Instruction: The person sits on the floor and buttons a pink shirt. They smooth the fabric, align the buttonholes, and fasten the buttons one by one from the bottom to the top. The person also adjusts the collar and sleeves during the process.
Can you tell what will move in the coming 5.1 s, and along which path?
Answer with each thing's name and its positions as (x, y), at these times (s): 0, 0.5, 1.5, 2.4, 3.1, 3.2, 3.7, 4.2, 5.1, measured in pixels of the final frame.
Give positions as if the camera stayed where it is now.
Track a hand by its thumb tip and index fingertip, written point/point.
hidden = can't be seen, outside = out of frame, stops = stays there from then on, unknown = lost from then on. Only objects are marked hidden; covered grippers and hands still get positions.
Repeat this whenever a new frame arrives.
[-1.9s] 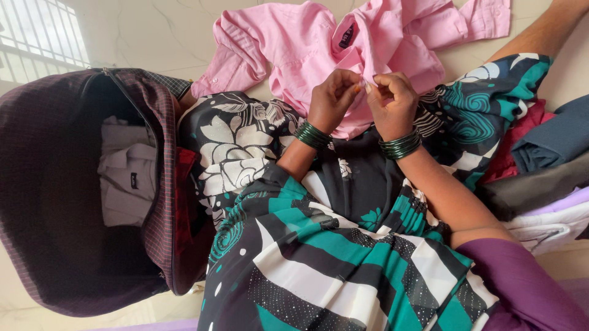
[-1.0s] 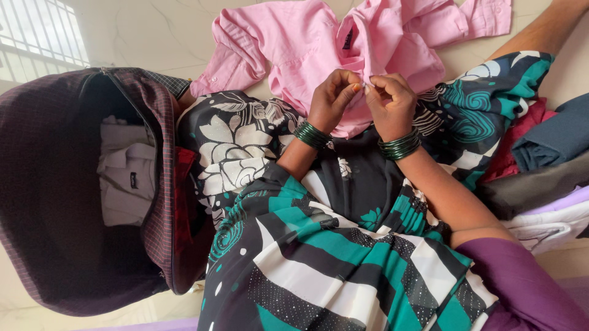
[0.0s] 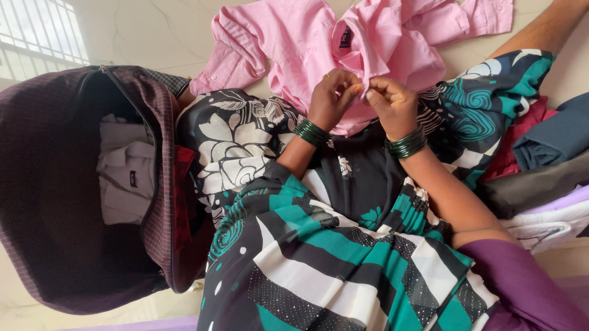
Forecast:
right hand: (369, 91)/(367, 83) (360, 94)/(367, 92) (371, 91)/(369, 91) (370, 93)/(369, 89) (370, 93)/(368, 88) (369, 94)/(368, 90) (372, 92)/(370, 91) (374, 92)/(371, 89) (375, 94)/(375, 95)

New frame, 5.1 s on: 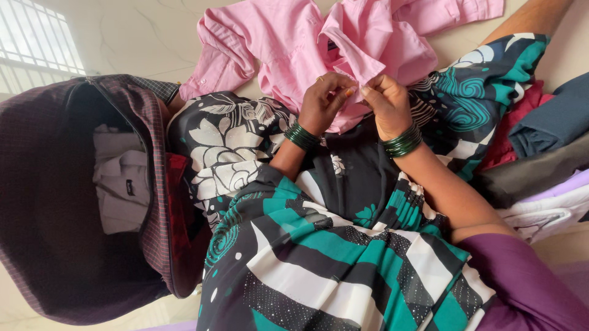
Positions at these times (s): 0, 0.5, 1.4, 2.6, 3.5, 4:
right hand: (365, 88)/(365, 88) (359, 92)/(361, 87) (358, 93)/(359, 87) (361, 94)/(365, 90) (350, 97)/(358, 93) (354, 93)/(360, 89)

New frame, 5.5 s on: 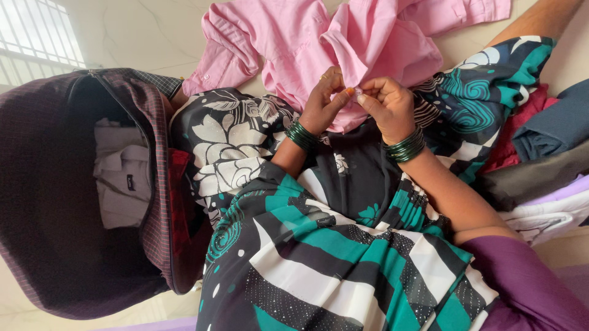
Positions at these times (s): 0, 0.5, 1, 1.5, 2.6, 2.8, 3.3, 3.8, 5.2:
pink button-up shirt: (341, 46) (342, 46) (342, 46) (340, 45) (341, 48) (341, 46) (341, 46) (341, 46) (353, 50)
left hand: (351, 94)/(343, 95) (353, 99)/(352, 92) (348, 92)/(349, 94) (349, 92)/(344, 98) (345, 92)/(344, 77) (350, 91)/(347, 76) (354, 97)/(353, 80) (348, 92)/(347, 82) outside
right hand: (361, 96)/(363, 89) (363, 92)/(360, 92) (359, 96)/(361, 90) (360, 95)/(362, 92) (360, 95)/(359, 83) (361, 90)/(362, 81) (367, 88)/(372, 79) (358, 95)/(359, 87) (515, 6)/outside

